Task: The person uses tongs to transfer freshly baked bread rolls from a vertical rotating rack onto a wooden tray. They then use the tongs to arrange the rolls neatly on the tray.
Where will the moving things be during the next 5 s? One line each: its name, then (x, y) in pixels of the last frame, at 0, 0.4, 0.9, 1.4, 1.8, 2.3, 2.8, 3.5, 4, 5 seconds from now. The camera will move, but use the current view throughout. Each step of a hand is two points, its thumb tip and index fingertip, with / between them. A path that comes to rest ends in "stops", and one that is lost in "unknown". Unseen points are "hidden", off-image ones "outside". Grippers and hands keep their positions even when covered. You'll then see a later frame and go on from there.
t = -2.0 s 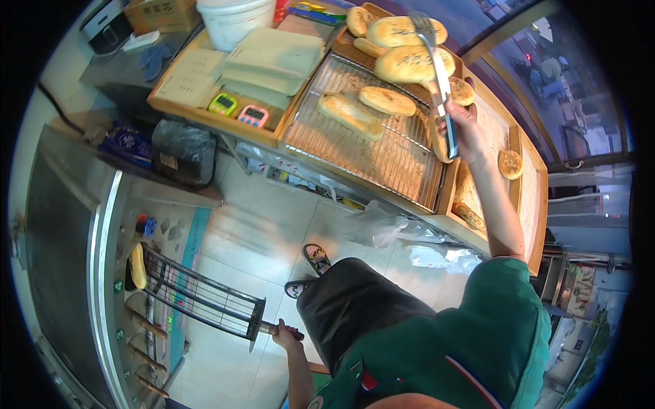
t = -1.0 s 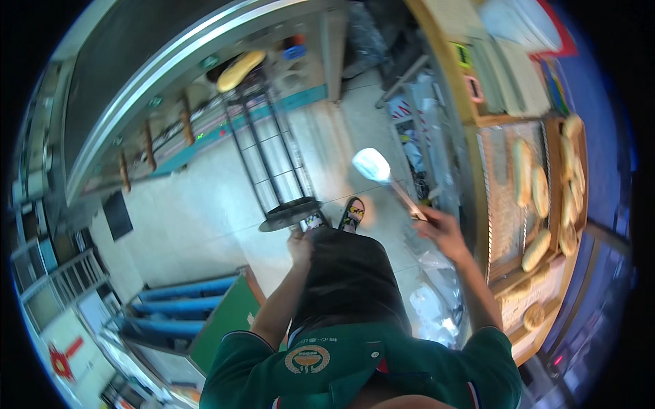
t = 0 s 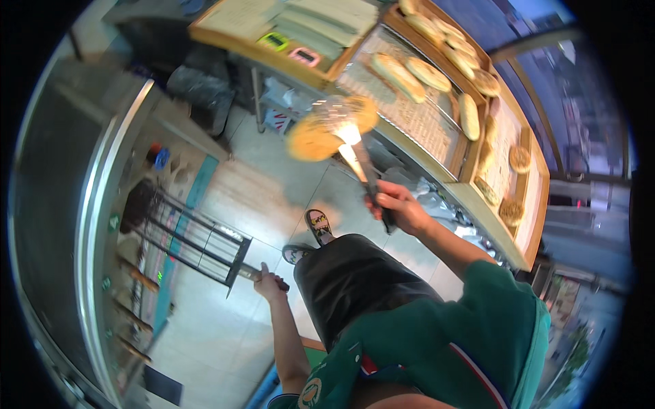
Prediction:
metal tongs: (360, 164) (427, 175) (410, 92) (421, 100) (397, 121) (392, 176) (416, 162) (444, 151) (433, 134) (503, 135)
wire oven rack with wooden handle: (191, 237) (182, 234) (184, 234) (176, 236) (152, 216) (142, 212) hidden hidden hidden hidden
long seeded bread roll: (332, 127) (458, 118) stops
long golden bread roll: (398, 78) (398, 78) (406, 60) (392, 72) (393, 74) (392, 74) (392, 74) (400, 58) (410, 60) (410, 60)
left hand: (263, 263)/(268, 275) (250, 262)/(254, 276) (251, 264)/(254, 276) (237, 262)/(242, 274) (184, 226)/(187, 240) (161, 214)/(165, 230) (341, 98)/(353, 71) (379, 60)/(371, 41) (365, 74)/(364, 68) (403, 21)/(403, 16)
right hand: (379, 199)/(367, 195) (437, 191)/(423, 189) (424, 129)/(424, 120) (438, 129)/(443, 113) (407, 140)/(397, 142) (407, 204)/(397, 201) (423, 194)/(417, 183) (450, 187)/(445, 180) (445, 161)/(439, 160) (500, 148)/(497, 153)

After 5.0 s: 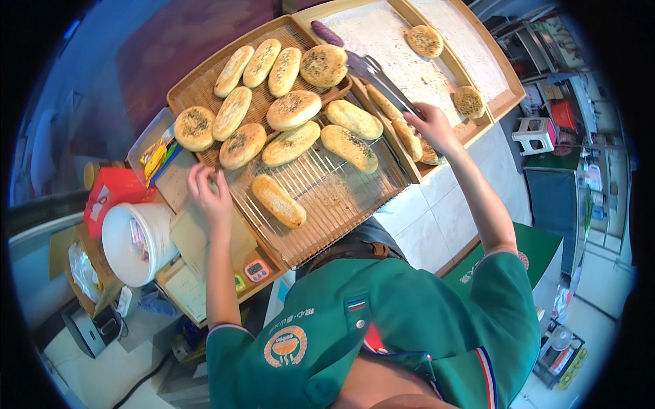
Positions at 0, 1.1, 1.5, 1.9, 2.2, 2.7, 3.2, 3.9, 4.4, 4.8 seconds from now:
metal tongs: (389, 90) (498, 100) (501, 127) (483, 122) (481, 86) (435, 61) (467, 97) (473, 90) (382, 187) (362, 91)
round seeded bun: (323, 65) (488, 74) (487, 108) (466, 111) (473, 107) stops
round seeded bun: (469, 101) (469, 101) (462, 103) (426, 75) (421, 76) (401, 48) (418, 36) (426, 40) stops
round seeded bun: (425, 41) (425, 41) (425, 41) (425, 41) (425, 41) (421, 43) (457, 77) stops
left hand: (219, 174)/(211, 172) (430, 126)/(431, 112) (453, 101)/(459, 91) (422, 74)/(425, 66) (417, 79)/(419, 67) (393, 47)/(400, 40) (411, 23)/(424, 22) (286, 145)/(283, 144) (267, 244)/(245, 241) (276, 241)/(251, 240)
right hand: (403, 117)/(404, 113) (503, 115)/(496, 112) (510, 142)/(509, 134) (498, 141)/(497, 133) (491, 106)/(493, 97) (448, 77)/(450, 75) (482, 115)/(484, 111) (483, 122)/(482, 113) (405, 196)/(393, 194) (371, 93)/(376, 99)

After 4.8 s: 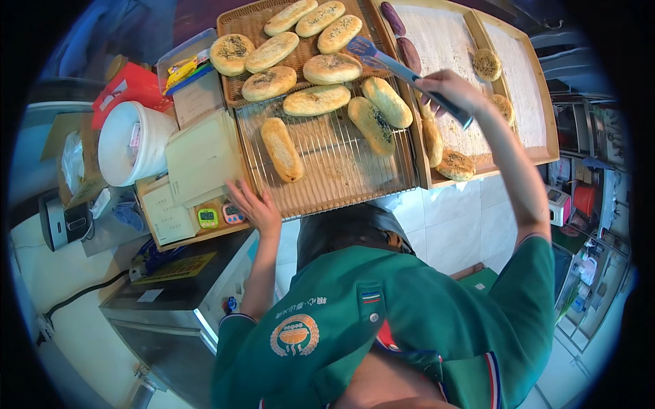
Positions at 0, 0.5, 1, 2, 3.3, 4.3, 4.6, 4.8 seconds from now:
metal tongs: (407, 78) (375, 72) (499, 145) (444, 112) (483, 120) (360, 77) (274, 96) (264, 93)
round seeded bun: (333, 69) (326, 60) (494, 116) (498, 134) stops
round seeded bun: (269, 83) (269, 83) (269, 83) (269, 83) (464, 77) (489, 85) stops
left hand: (264, 190)/(241, 178) (258, 193)/(235, 184) (218, 199)/(223, 207) (225, 197)/(227, 203) (220, 200)/(220, 204) (227, 198)/(230, 204) (232, 197)/(235, 205) (233, 198)/(235, 205)
right hand: (416, 82)/(418, 91) (396, 80)/(391, 87) (503, 174)/(501, 166) (466, 129)/(460, 133) (493, 153)/(492, 142) (386, 91)/(376, 97) (280, 90)/(274, 111) (266, 86)/(260, 103)

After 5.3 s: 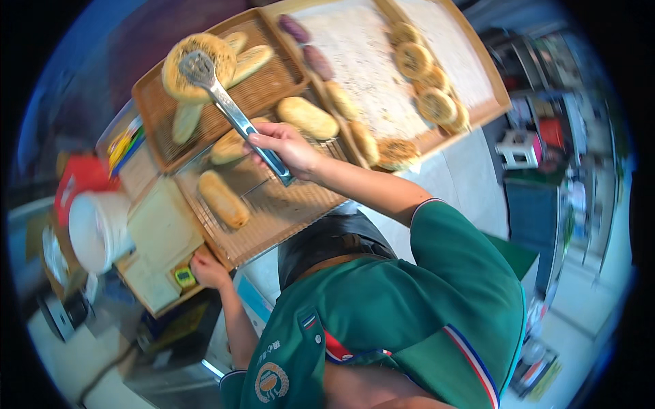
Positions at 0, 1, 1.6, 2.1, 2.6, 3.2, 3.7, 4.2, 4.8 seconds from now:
metal tongs: (235, 116) (465, 102) (421, 151) (439, 161) (454, 151) (418, 107) (321, 218) (221, 136) (282, 170)
long golden bread roll: (223, 198) (223, 198) (223, 198) (223, 198) (223, 198) (223, 198) (223, 198) (174, 126) (166, 93)
round seeded bun: (199, 67) (415, 85) stops
browned round bun: (396, 154) (396, 154) (396, 154) (401, 154) (417, 147) (409, 151) stops
right hand: (254, 135)/(244, 135) (469, 128)/(475, 118) (446, 182)/(448, 162) (473, 173)/(465, 151) (480, 158)/(472, 146) (460, 127)/(455, 106) (342, 213)/(339, 214) (240, 142)/(240, 142) (301, 184)/(297, 189)

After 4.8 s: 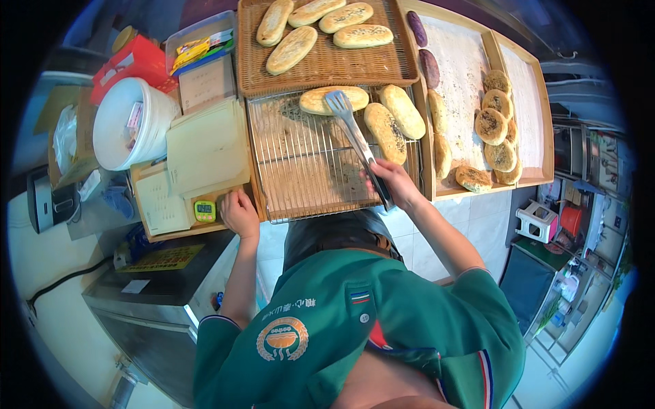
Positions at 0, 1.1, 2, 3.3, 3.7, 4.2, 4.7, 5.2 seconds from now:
metal tongs: (358, 145) (389, 191) (410, 72) (409, 78) (416, 182) (401, 154) (389, 201) (351, 153)
long seeded bread roll: (386, 133) (386, 133) (382, 48) (374, 51) stops
oval seeded bread roll: (334, 100) (320, 68) stops
pale oval bread roll: (402, 111) (402, 111) (402, 111) (402, 111) (402, 111) (374, 129) (357, 141) (316, 113)
right hand: (372, 166)/(365, 169) (399, 215)/(390, 214) (419, 84)/(413, 87) (419, 86)/(412, 93) (426, 202)/(421, 199) (415, 191)/(423, 171) (404, 217)/(395, 215) (371, 170)/(363, 172)

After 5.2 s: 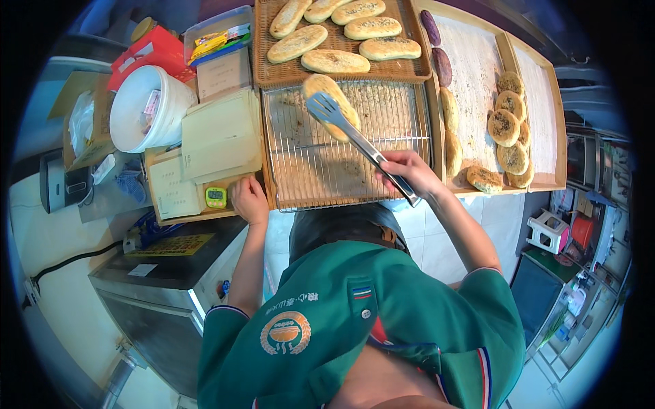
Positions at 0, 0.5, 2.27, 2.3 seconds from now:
metal tongs: (362, 145) (296, 128) (336, 148) (338, 143)
pale oval bread roll: (331, 106) (278, 81) stops
right hand: (381, 163)/(374, 165) (310, 128)/(302, 145) (370, 167)/(368, 140) (369, 171)/(366, 143)

